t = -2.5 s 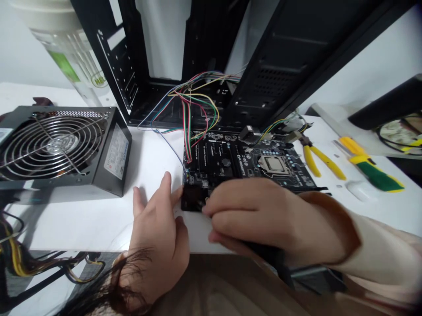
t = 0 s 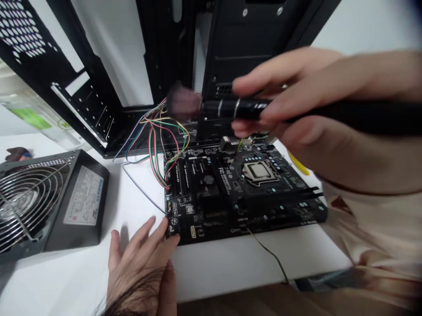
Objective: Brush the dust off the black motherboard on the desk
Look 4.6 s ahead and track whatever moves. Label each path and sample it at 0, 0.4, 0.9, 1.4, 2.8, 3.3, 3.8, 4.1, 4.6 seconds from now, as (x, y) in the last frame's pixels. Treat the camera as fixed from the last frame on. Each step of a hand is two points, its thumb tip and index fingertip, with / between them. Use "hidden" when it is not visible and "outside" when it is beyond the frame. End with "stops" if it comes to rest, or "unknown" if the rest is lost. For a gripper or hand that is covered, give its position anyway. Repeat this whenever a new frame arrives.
black-handled dusting brush: hidden (285, 122) (201, 155) (194, 154) (181, 159) (179, 151) (177, 147) (180, 152) (186, 152)

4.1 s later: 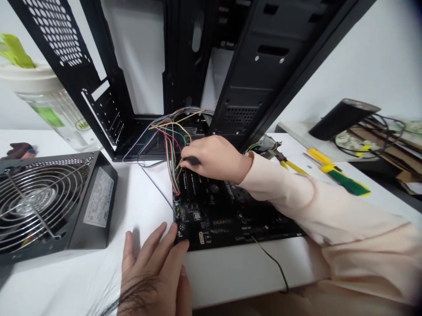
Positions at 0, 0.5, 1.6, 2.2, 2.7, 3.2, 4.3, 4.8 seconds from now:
black-handled dusting brush: (191, 161) (198, 162) (194, 160) (200, 162) (205, 177) (216, 155) (206, 176) (202, 170)
left hand: (173, 267)/(189, 244) (171, 267)/(188, 244) (179, 263)/(189, 242) stops
right hand: (184, 162)/(185, 161) (191, 165)/(188, 168) (185, 165)/(189, 165) (190, 171)/(191, 171) (192, 187)/(196, 189) (206, 150)/(216, 151) (192, 186)/(201, 179) (191, 179)/(198, 177)

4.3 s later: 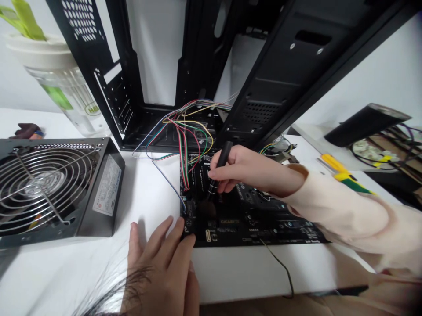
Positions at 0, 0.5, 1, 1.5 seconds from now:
black-handled dusting brush: (218, 173) (214, 166) (213, 148) (209, 142)
right hand: (203, 181)/(212, 175) (201, 174)/(209, 173) (199, 159)/(207, 162) (198, 152)/(216, 153)

